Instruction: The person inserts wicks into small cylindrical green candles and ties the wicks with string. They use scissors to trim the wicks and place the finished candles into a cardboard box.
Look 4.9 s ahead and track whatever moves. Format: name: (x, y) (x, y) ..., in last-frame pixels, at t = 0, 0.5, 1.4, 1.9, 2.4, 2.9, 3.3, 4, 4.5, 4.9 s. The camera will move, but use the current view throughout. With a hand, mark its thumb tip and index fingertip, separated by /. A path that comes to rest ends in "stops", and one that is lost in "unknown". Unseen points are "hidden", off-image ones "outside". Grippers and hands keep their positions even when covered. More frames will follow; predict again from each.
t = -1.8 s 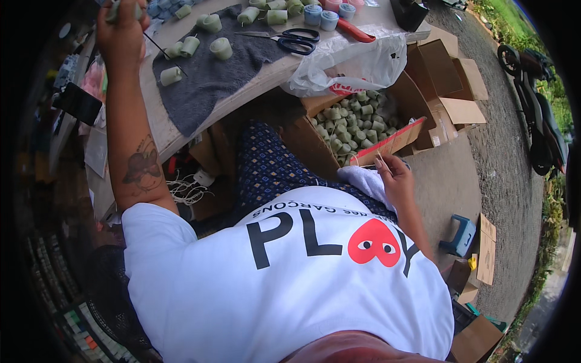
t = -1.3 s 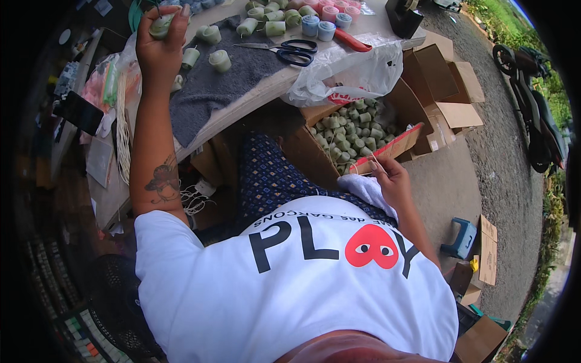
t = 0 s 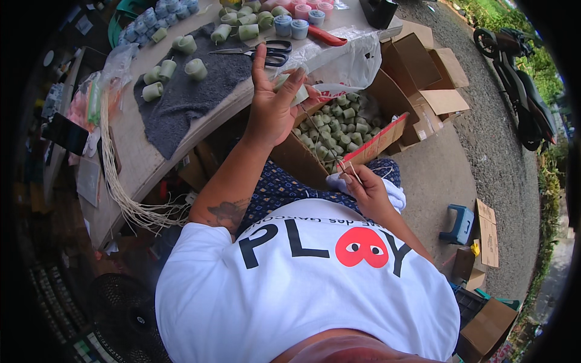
green candle: (294, 88) (255, 94) (251, 84) (310, 114) (309, 117) (320, 132) (256, 94) (171, 89) (234, 105) (268, 105)
thin metal rod: (320, 134) (335, 103) (315, 141) (319, 128) (303, 113) (290, 101) (306, 129) (323, 104) (250, 51) (263, 52)
long white wick string: (353, 171) (386, 162) (379, 177) (369, 167) (360, 164) (363, 158) (371, 157) (394, 149) (375, 140) (364, 135)
left hand: (295, 72)/(270, 47) (283, 90)/(225, 56) (219, 67)/(248, 62) (292, 83)/(299, 78) (287, 79)/(297, 74) (239, 60)/(246, 51) (263, 86)/(265, 69) (160, 83)/(157, 74) (270, 114)/(215, 76) (289, 114)/(261, 71)
right hand: (345, 179)/(340, 178) (372, 162)/(369, 162) (363, 182)/(362, 176) (354, 172)/(352, 167) (352, 173)/(347, 168) (348, 166)/(343, 165) (346, 167)/(341, 164) (370, 153)/(363, 153) (278, 57)/(289, 43) (350, 136)/(355, 137)

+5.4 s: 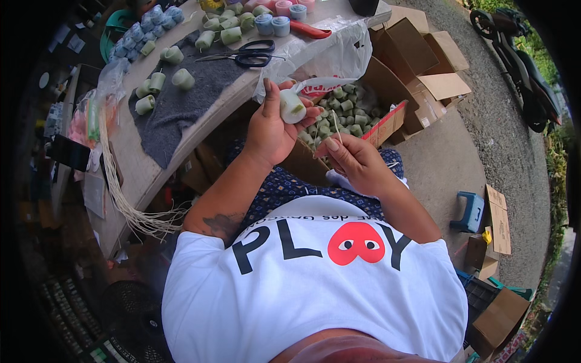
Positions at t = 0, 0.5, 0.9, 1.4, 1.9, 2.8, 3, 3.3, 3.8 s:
green candle: (291, 106) (301, 113) (306, 125) (295, 114) (300, 120) (302, 122) (305, 123) (312, 124) (330, 135)
long white wick string: (338, 128) (314, 140) (321, 145) (315, 137) (315, 141) (319, 140) (320, 142) (348, 134) (346, 161)
left hand: (263, 82)/(293, 83) (277, 89)/(298, 88) (308, 111)/(302, 88) (306, 110)/(289, 82) (307, 111)/(294, 88) (313, 117)/(293, 88) (320, 123)/(297, 89) (336, 139)/(300, 80) (345, 148)/(323, 88)
right hand: (330, 142)/(318, 160) (312, 153)/(308, 182) (310, 150)/(307, 161) (321, 146)/(319, 148) (318, 145)/(315, 144) (323, 146)/(319, 142) (322, 147)/(319, 143) (350, 129)/(347, 115) (335, 128)/(338, 120)

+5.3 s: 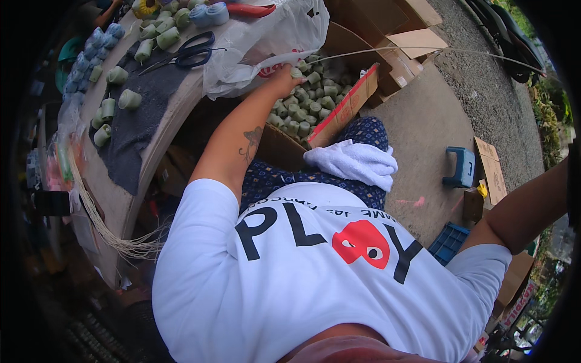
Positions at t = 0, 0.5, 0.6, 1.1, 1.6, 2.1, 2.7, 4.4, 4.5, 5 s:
long white wick string: hidden (426, 80) (386, 106) (298, 118) (280, 136) (282, 142) (286, 140) (437, 91) (437, 89) (330, 92)
green candle: hidden hidden hidden (265, 110) (250, 119) (250, 124) (267, 129) hidden hidden hidden
left hand: (302, 78)/(288, 60) (285, 129)/(276, 121) (282, 133)/(277, 125) (263, 114)/(267, 103) (235, 114)/(237, 105) (241, 121)/(230, 106) (266, 132)/(240, 108) (293, 120)/(286, 112) (295, 135)/(287, 126) (282, 116)/(280, 94)

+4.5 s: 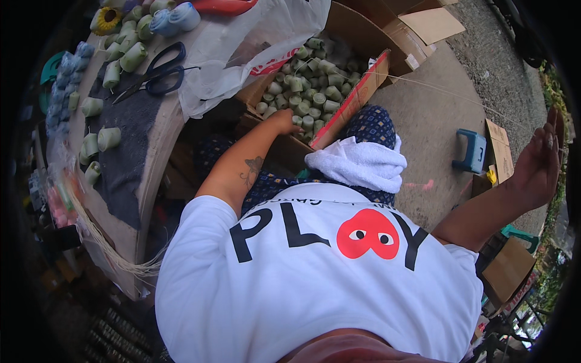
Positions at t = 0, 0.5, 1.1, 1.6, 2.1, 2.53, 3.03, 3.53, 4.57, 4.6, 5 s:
long white wick string: (463, 98) (335, 105) (278, 160) (276, 181) (290, 164) (314, 160) (233, 144) (299, 59) (343, 78) (342, 81) (287, 136)
green candle: hidden (276, 106) (250, 161) (253, 172) (262, 164) (284, 152) (294, 103) hidden hidden hidden hidden
green candle: hidden hidden hidden hidden hidden hidden hidden hidden (281, 102) (282, 102) (248, 123)
left hand: (298, 126)/(290, 116) (281, 120)/(277, 96) (261, 175)/(254, 148) (266, 185)/(259, 161) (273, 186)/(246, 137) (290, 173)/(246, 117) (218, 148)/(209, 141) (268, 32)/(283, 33) (285, 109)/(285, 97) (284, 109)/(285, 95) (232, 131)/(254, 107)
right hand: (558, 151)/(558, 118) (348, 113)/(351, 99) (304, 168)/(303, 165) (298, 187)/(296, 186) (304, 172)/(304, 162) (295, 179)/(299, 131) (290, 124)/(280, 89) (319, 78)/(299, 83) (353, 99)/(340, 98) (352, 105)/(338, 103) (309, 154)/(312, 151)

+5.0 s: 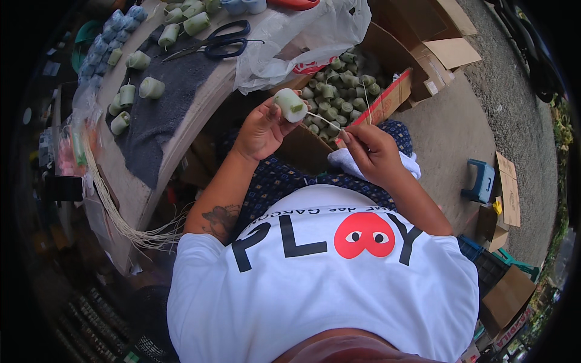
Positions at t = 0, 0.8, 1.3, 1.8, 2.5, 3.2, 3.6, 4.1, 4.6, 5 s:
long white wick string: (325, 121) (326, 135) (327, 135) (378, 120) (327, 59) (390, 68) (343, 93) (442, 70) (413, 64) (347, 102)
green candle: (290, 104) (295, 113) (301, 116) (333, 129) hidden hidden hidden hidden hidden hidden
green candle: hidden hidden hidden hidden hidden (325, 113) (295, 92) hidden hidden hidden
left hand: (277, 106)/(297, 94) (280, 113)/(297, 101) (290, 119)/(302, 103) (336, 143)/(332, 114) (339, 57)/(349, 54) (331, 119)/(323, 108) (303, 101)/(296, 83) (306, 120)/(303, 107) (325, 120)/(319, 104) (300, 73)/(313, 77)
right hand: (344, 139)/(345, 138) (341, 152)/(344, 151) (341, 150)/(344, 149) (331, 151)/(343, 114) (349, 73)/(343, 64) (394, 91)/(384, 88) (361, 113)/(355, 106) (441, 87)/(434, 78) (416, 86)/(409, 79) (370, 122)/(370, 117)

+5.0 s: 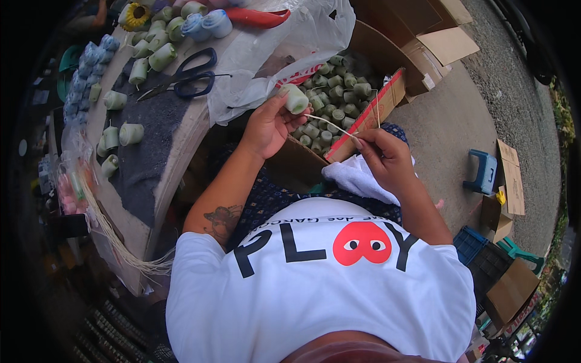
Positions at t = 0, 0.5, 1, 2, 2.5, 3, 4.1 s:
long white wick string: (332, 124) (308, 157) (312, 164) (242, 56) (252, 57) (257, 57) (356, 118)
green candle: (293, 99) (265, 135) (271, 141) (331, 33) (357, 39) hidden hidden
left hand: (281, 94)/(297, 94) (244, 134)/(267, 125) (256, 142)/(272, 134) (127, 73)/(166, 26) unknown
right hand: (359, 144)/(359, 139) (334, 179)/(336, 175) (335, 182)/(334, 177) (322, 57)/(331, 21) unknown

